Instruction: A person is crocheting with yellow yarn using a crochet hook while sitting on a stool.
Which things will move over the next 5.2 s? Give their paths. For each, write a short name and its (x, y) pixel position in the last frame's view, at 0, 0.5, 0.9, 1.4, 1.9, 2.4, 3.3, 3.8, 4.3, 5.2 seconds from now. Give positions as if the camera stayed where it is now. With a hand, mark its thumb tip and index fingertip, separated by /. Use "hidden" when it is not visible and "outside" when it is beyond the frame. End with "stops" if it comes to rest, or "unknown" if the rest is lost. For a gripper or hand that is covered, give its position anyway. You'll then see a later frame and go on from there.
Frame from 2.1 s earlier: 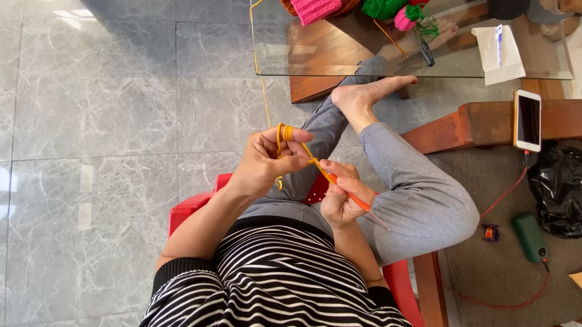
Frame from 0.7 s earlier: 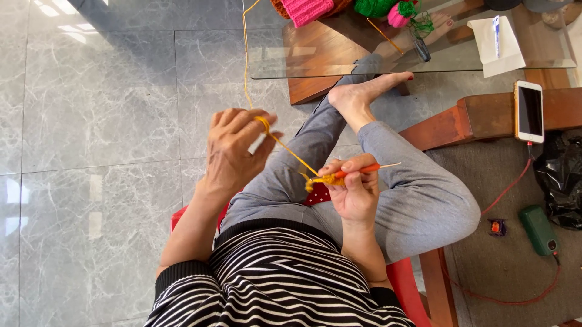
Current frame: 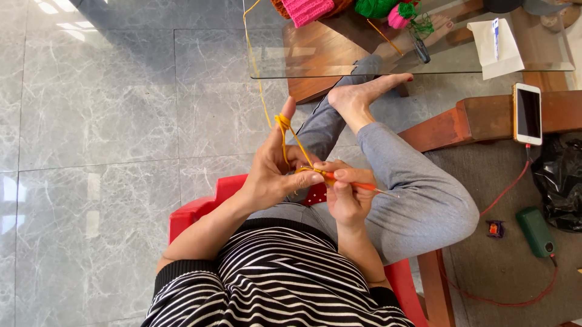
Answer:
orange-handled crochet hook: (353, 183) (346, 193) (347, 189) (324, 198) (322, 192) (354, 195) (352, 205) (343, 191) (356, 199) (352, 185)
yellow yarn crochet piece: (307, 171) (299, 173) (305, 171) (303, 174) (306, 172) (315, 179) (316, 184) (308, 176) (315, 183) (326, 192)
left hand: (322, 179)/(287, 103) (315, 185)/(303, 116) (315, 176)/(296, 114) (311, 177)/(288, 111) (313, 174)/(286, 118) (310, 182)/(295, 115) (308, 182)/(306, 126) (318, 182)/(295, 121) (310, 179)/(294, 117) (319, 189)/(317, 135)
right hand: (341, 182)/(340, 177) (327, 189)/(328, 185) (331, 184)/(333, 177) (310, 187)/(311, 190) (310, 183)/(310, 183) (340, 193)/(338, 183) (333, 195)/(335, 190) (331, 189)/(331, 184) (343, 196)/(346, 188) (340, 185)/(341, 180)

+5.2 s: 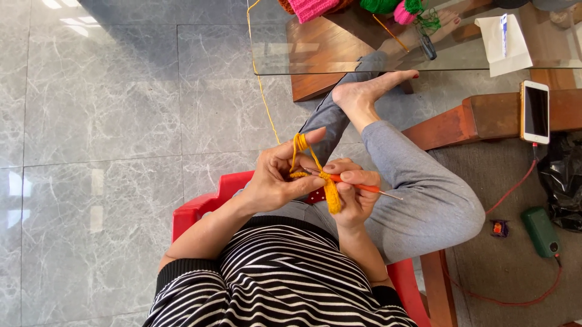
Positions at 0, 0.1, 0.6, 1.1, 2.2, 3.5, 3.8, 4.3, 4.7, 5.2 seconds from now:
orange-handled crochet hook: (356, 184) (357, 188) (331, 195) (327, 194) (350, 206) (341, 215) (346, 216) (339, 208) (350, 210) (340, 195)
yellow yarn crochet piece: (330, 191) (328, 188) (314, 186) (312, 178) (315, 179) (306, 179) (312, 182) (319, 183) (323, 183) (315, 174)
left hand: (323, 188)/(322, 134) (324, 189)/(322, 131) (321, 178)/(303, 116) (319, 177)/(302, 123) (315, 174)/(296, 106) (308, 173)/(299, 116) (314, 176)/(311, 123) (319, 180)/(310, 133) (321, 182)/(309, 125) (320, 180)/(290, 116)
right hand: (344, 184)/(346, 179) (343, 186)/(344, 182) (317, 188)/(321, 191) (318, 185)/(317, 189) (338, 200)/(341, 192) (325, 206)/(329, 200) (331, 208)/(335, 202) (325, 202)/(330, 200) (336, 204)/(340, 200) (323, 188)/(325, 185)

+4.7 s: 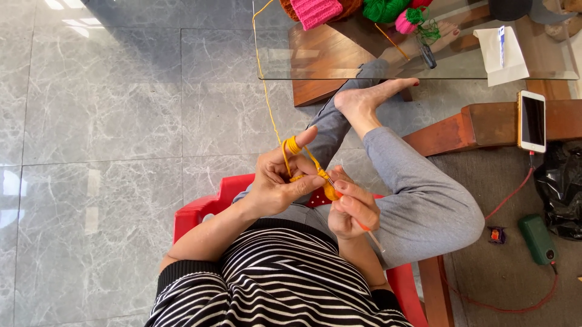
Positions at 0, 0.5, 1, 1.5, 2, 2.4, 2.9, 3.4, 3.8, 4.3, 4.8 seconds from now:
orange-handled crochet hook: (352, 212) (343, 197) (347, 196) (349, 199) (350, 206) (348, 196) (358, 200) (347, 193) (332, 200) (356, 196) (348, 212)
yellow yarn crochet piece: (326, 185) (319, 176) (323, 182) (320, 177) (323, 183) (325, 186) (327, 184) (325, 182) (320, 179) (321, 184) (316, 180)
left hand: (324, 183)/(313, 127) (323, 182)/(295, 119) (326, 185)/(300, 114) (318, 181)/(296, 120) (323, 186)/(292, 113) (327, 187)/(286, 116) (326, 186)/(289, 120) (324, 182)/(296, 118) (326, 181)/(294, 121) (317, 181)/(295, 113) (316, 179)/(303, 123)
right hand: (339, 206)/(343, 201) (326, 190)/(328, 187) (338, 194)/(337, 187) (340, 197)/(341, 190) (337, 203)/(340, 195) (339, 197)/(339, 190) (346, 197)/(348, 187) (338, 192)/(337, 184) (321, 189)/(322, 191) (347, 198)/(343, 189) (335, 206)/(336, 198)

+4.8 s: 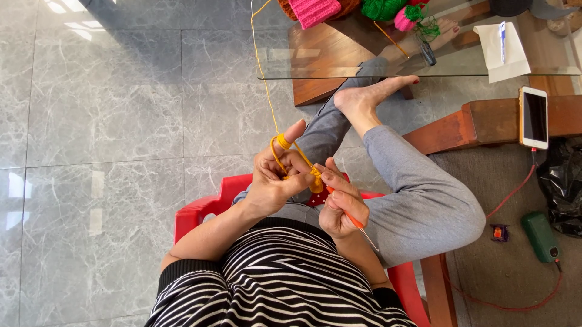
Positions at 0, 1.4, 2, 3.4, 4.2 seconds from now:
orange-handled crochet hook: (346, 211) (355, 200) (354, 207) (340, 212) (360, 194)
yellow yarn crochet piece: (315, 180) (303, 185) (301, 185) (289, 180) (298, 157)
left hand: (315, 179)/(301, 123) (307, 179)/(312, 141) (310, 181)/(316, 142) (304, 172)/(302, 158) (308, 159)/(305, 157)
right hand: (334, 205)/(335, 197) (344, 201)/(344, 195) (335, 204)/(336, 199) (318, 202)/(319, 200) (340, 187)/(338, 183)

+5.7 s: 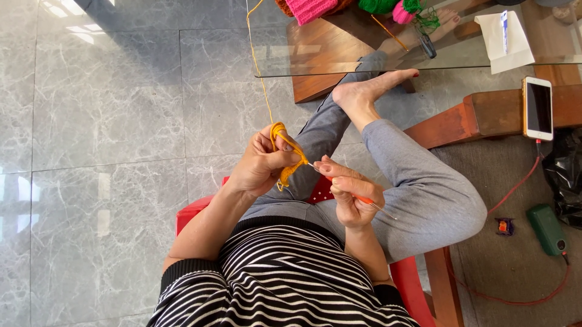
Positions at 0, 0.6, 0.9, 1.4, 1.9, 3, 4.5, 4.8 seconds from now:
orange-handled crochet hook: (354, 193) (352, 168) (353, 162) (360, 168) (347, 194) (350, 184) (350, 153) (350, 154)
yellow yarn crochet piece: (290, 170) (316, 166) (322, 166) (315, 168) (313, 173) (301, 167) (327, 166) (314, 162)
left hand: (302, 157)/(285, 150) (322, 170)/(310, 138) (325, 172)/(317, 135) (321, 170)/(309, 151) (313, 165)/(306, 145) (310, 159)/(302, 144) (306, 151)/(305, 132) (296, 149)/(275, 96)
right hand: (334, 189)/(332, 184) (342, 168)/(340, 164) (347, 160)/(346, 156) (351, 168)/(352, 163) (326, 185)/(328, 183) (333, 180)/(334, 177) (362, 151)/(354, 148) (357, 151)/(349, 148)

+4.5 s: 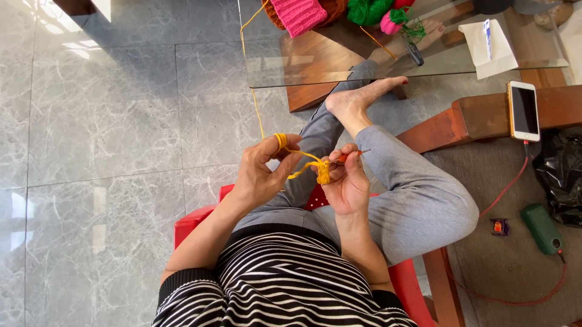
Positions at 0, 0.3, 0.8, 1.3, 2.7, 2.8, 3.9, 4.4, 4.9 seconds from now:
orange-handled crochet hook: (344, 158) (343, 159) (343, 159) (358, 176) (364, 169) (356, 165) (345, 166) stops
yellow yarn crochet piece: (321, 171) (309, 167) (308, 174) (303, 168) (309, 155) (313, 156) (315, 166) stops
left hand: (300, 156)/(299, 138) (290, 154)/(269, 104) (314, 188)/(321, 142) (313, 173)/(311, 151) (309, 156)/(302, 139) (311, 159)/(306, 142) (273, 137)/(287, 150) (300, 165)/(288, 118) (322, 181)/(282, 107)
right hand: (355, 155)/(347, 152) (350, 155)/(342, 153) (348, 157)/(340, 157) (344, 174)/(346, 168) (349, 160)/(345, 156) (343, 157)/(336, 153) (327, 168)/(325, 167) (327, 168)/(325, 166) (323, 167)/(324, 167)

